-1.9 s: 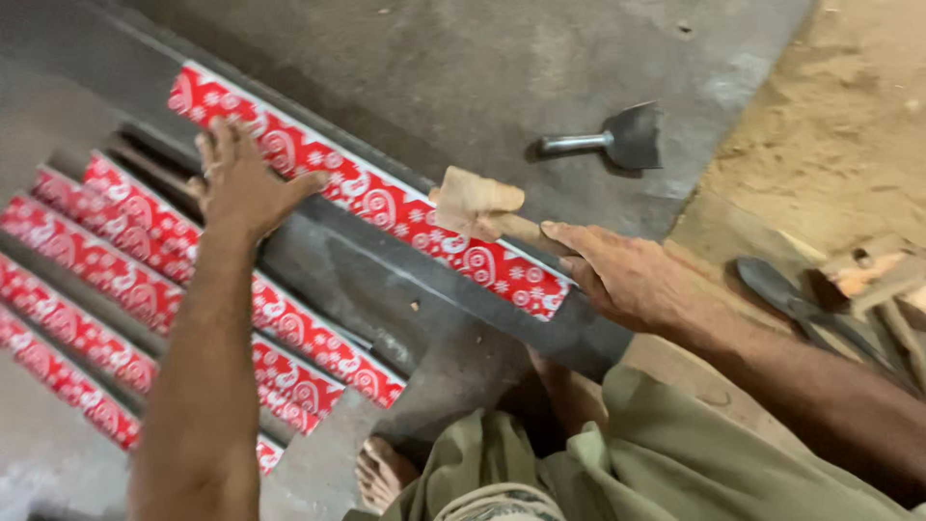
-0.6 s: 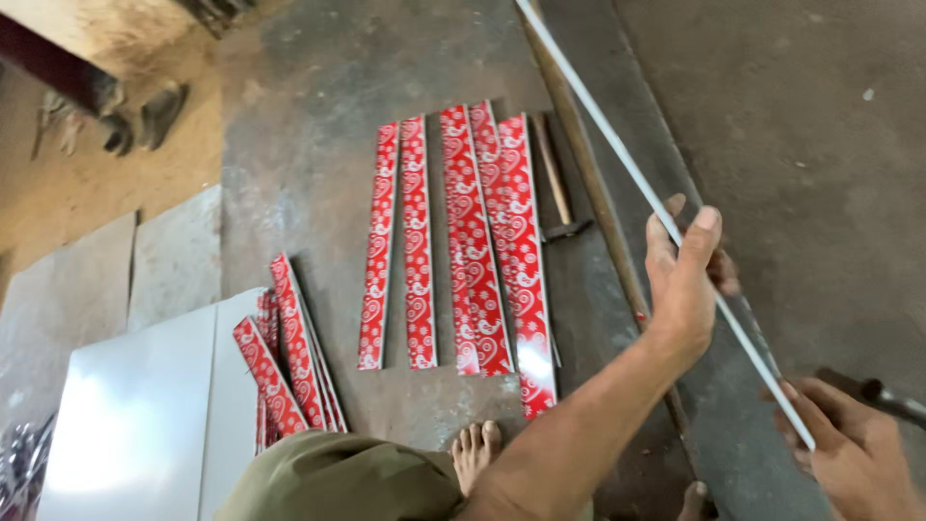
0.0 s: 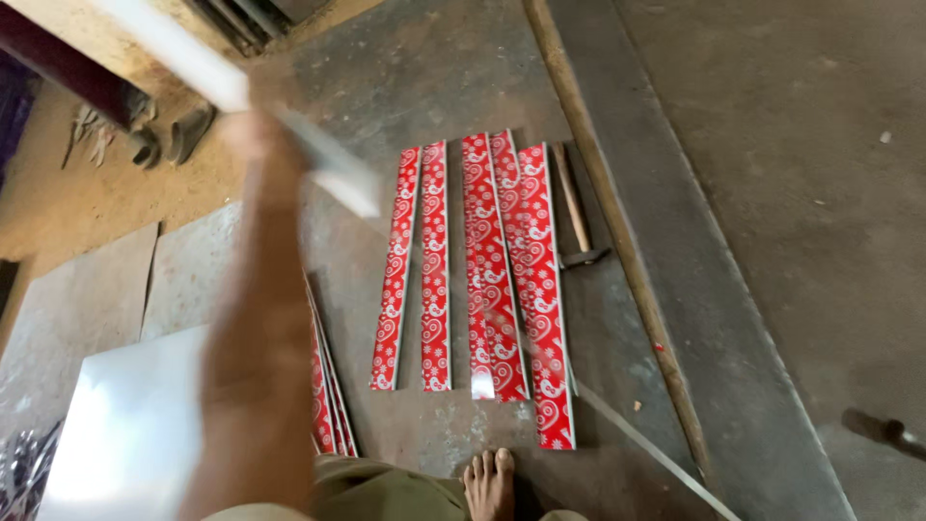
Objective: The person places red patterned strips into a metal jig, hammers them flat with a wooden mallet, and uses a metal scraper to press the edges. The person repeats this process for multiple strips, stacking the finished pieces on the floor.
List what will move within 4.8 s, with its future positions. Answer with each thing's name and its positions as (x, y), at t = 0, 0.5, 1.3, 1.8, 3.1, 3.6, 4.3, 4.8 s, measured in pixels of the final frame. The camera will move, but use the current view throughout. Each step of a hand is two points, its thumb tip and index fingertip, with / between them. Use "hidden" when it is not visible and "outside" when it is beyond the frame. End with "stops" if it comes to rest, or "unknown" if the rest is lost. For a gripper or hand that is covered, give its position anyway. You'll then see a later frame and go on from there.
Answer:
red patterned metal strip: (239, 94) (254, 377) (296, 373) (321, 370) hidden hidden hidden hidden
red patterned metal strip: (395, 268) (395, 268) (395, 268) (422, 262) (692, 260) (693, 254) (697, 271) (694, 256)
thin hooked wire rod: (637, 437) (575, 150) (705, 218) (838, 287) outside stops
left hand: (249, 58)/(265, 73) (250, 385)/(265, 397) (353, 363)/(325, 349) (433, 289)/(431, 293) (743, 386)/(771, 379) (753, 388)/(777, 385) (755, 388)/(782, 386) (747, 373)/(773, 370)
right hand: (538, 442)/(527, 442) (501, 423)/(482, 429) (509, 445)/(509, 445) (602, 450)/(605, 454) outside outside outside outside

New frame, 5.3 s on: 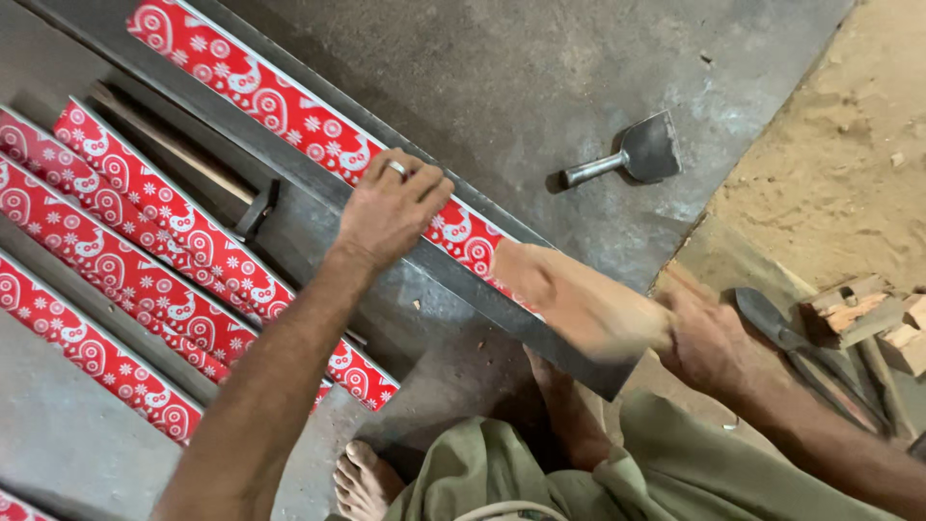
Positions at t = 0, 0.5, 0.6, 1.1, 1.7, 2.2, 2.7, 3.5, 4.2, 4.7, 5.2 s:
red patterned metal strip: (340, 149) (363, 161) (363, 162) (393, 179) (410, 188) (429, 205) (443, 213) (478, 238) (512, 263) (522, 267) (512, 262)
wooden mallet: (600, 308) (671, 205) (641, 241) (634, 270) (589, 251) (550, 217) (666, 183) (506, 197) (499, 179) (535, 196) (446, 180)
thin hooked wire rod: (636, 331) (636, 331) (636, 331) (636, 331) (636, 331) (636, 331) (636, 331) (636, 331) (636, 331) (169, 84) (164, 99)
left hand: (431, 201)/(440, 184) (419, 191)/(430, 177) (416, 188)/(422, 174) (448, 206)/(456, 190) (420, 184)/(426, 167) (402, 173)/(409, 158) (392, 160)/(402, 150) (376, 155)/(381, 141) (356, 155)/(367, 135) (318, 167)/(281, 132) (311, 176)/(284, 137)
right hand: (643, 320)/(660, 302) (672, 285)/(680, 279) (637, 296)/(656, 284) (656, 311)/(671, 297) (626, 304)/(631, 280) (614, 283)/(631, 276) (634, 270)/(640, 260) (591, 269)/(611, 257) (572, 253)/(595, 244) (597, 266)/(621, 260) (529, 246)/(557, 235)

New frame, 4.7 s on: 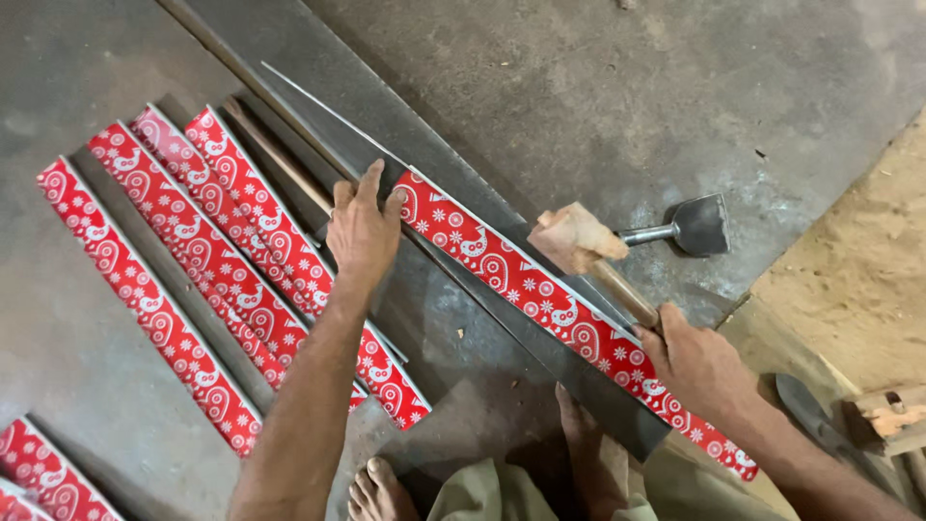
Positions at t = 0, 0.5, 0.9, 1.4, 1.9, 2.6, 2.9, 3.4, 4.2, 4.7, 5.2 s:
red patterned metal strip: (567, 317) (558, 311) (561, 312) (569, 321) (572, 325) (574, 323) (535, 303) (496, 282) (395, 235) (466, 283) (461, 287)
wooden mallet: (590, 253) (513, 226) (505, 189) (479, 182) (474, 183) (496, 211) (529, 240) (613, 298) (686, 387) (777, 248) (777, 248)
thin hooked wire rod: (340, 117) (328, 127) (318, 122) (294, 111) (289, 107) (304, 101) (287, 84) (315, 90) (258, 87) (264, 117) (242, 89)
left hand: (400, 197)/(375, 164) (391, 204)/(375, 168) (396, 206)/(378, 168) (402, 207)/(380, 163) (403, 210)/(380, 168) (396, 199)/(366, 155) (362, 171)/(327, 126) (405, 215)/(384, 198) (305, 171)/(290, 166) (344, 187)/(272, 152) (305, 171)/(278, 175)
right hand: (642, 328)/(667, 326) (581, 298)/(609, 292) (562, 270)/(589, 264) (548, 256)/(571, 252) (540, 245)/(563, 236) (570, 274)/(593, 265) (606, 306)/(627, 292) (656, 349)/(655, 327) (759, 420)/(767, 407) (673, 336)/(696, 297) (644, 281)/(659, 252)

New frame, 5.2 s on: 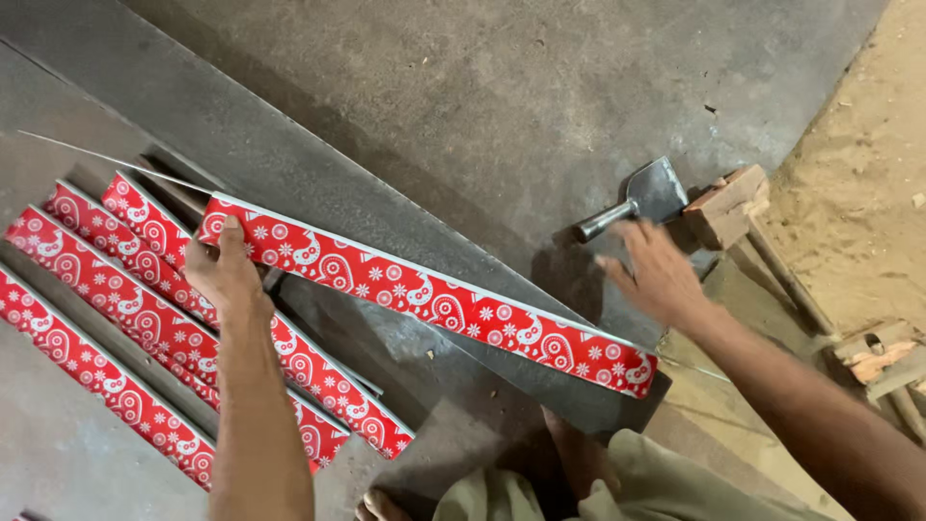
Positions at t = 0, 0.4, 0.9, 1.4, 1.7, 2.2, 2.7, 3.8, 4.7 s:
red patterned metal strip: (427, 297) (504, 337) (498, 336) (496, 321) (498, 320) (500, 313) (516, 321) (509, 323) (467, 308)
metal scraper: (637, 204) (595, 197) (403, 168) (367, 181) (374, 186) (394, 189) (434, 213) (499, 252) (495, 262)
thin hooked wire rod: (123, 164) (227, 134) (258, 143) (247, 162) (249, 157) (253, 156) (256, 152) (262, 152) (199, 113)
left hand: (236, 216)/(211, 224) (322, 211)/(305, 192) (311, 208)/(336, 203) (304, 224)/(328, 223) (302, 224)/(330, 216) (302, 218)/(332, 210) (305, 209)/(335, 204) (394, 231)/(349, 226) (340, 222)/(316, 214)
right hand: (605, 263)/(617, 230) (579, 207)/(580, 183) (361, 133)/(383, 157) (326, 136)/(351, 159) (330, 139)/(355, 161) (359, 145)/(383, 161) (396, 180)/(420, 198) (462, 228)/(482, 244) (452, 252)/(475, 266)

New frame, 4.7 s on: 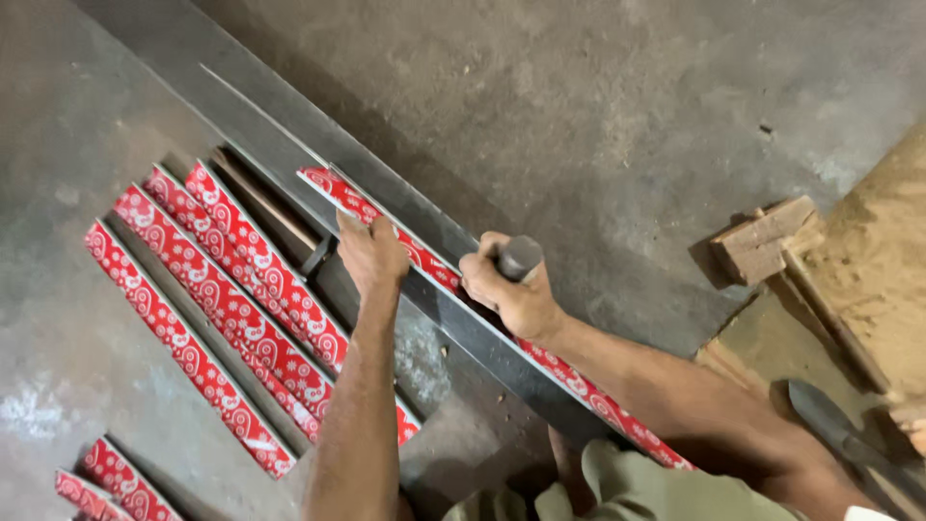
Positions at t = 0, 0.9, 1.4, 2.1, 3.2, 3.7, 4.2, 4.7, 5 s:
red patterned metal strip: (489, 314) (465, 293) (427, 265) (394, 241) (353, 196) (362, 203) (374, 219) (423, 255) (408, 252)
metal scraper: (506, 275) (520, 279) (511, 270) (522, 271) (561, 305) (537, 297) (635, 230) stops
thin hooked wire rod: (265, 116) (246, 100) (209, 77) (185, 65) (190, 52) (176, 39) (159, 80) (168, 204) (148, 197)
left hand: (378, 220)/(359, 211) (439, 272)/(404, 253) (391, 238)/(355, 217) (430, 255)/(381, 234) (394, 223)/(343, 203) (393, 225)/(333, 205) (461, 253)/(404, 198) (289, 224)/(226, 194) (294, 221)/(230, 187)
right hand: (466, 261)/(488, 277) (481, 270)/(504, 286) (474, 267)/(501, 285) (483, 261)/(507, 277) (510, 302)/(532, 317) (491, 300)/(516, 315) (517, 260)/(538, 221) (591, 257)/(602, 253) (583, 270)/(601, 261)

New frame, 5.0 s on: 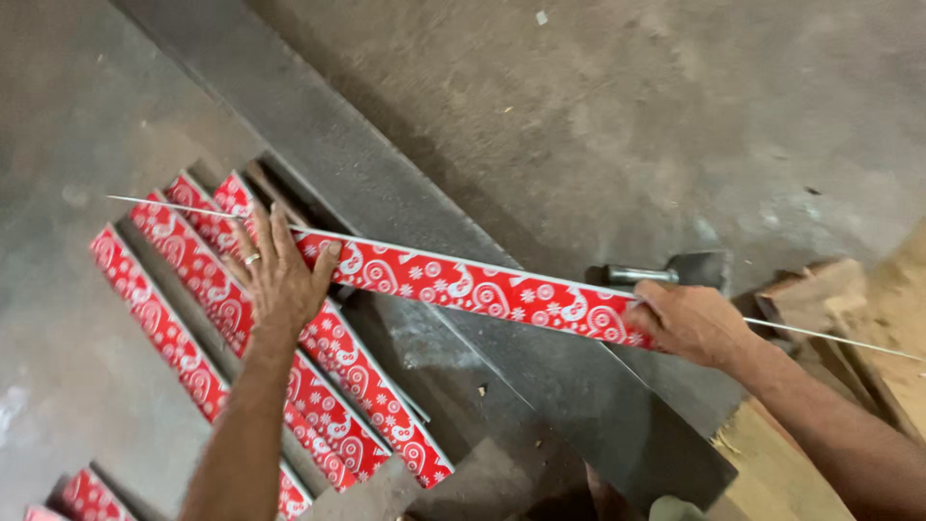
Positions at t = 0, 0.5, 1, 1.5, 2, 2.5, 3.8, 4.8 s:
red patterned metal strip: (456, 284) (557, 299) (543, 281) (512, 257) (512, 257) (518, 255) (548, 279) (552, 279)
wooden mallet: (822, 311) (822, 311) (822, 311) (834, 394) (827, 481) (760, 392) (636, 284) (593, 166)
thin hooked wire rod: (181, 207) (366, 132) (746, 478) stops
left hand: (338, 243)/(272, 204) (559, 324)/(558, 293) (587, 338)/(581, 317) (562, 303)/(554, 296) (564, 299)/(556, 290) (568, 297)/(558, 288) (661, 418)/(660, 364) (662, 399)/(648, 370)
right hand: (633, 314)/(649, 305) (687, 450)/(693, 416) (759, 341)/(792, 318) (862, 473)/(898, 478) outside/(834, 492) (803, 485)/(824, 469) (669, 352)/(693, 360) (608, 278)/(634, 263)

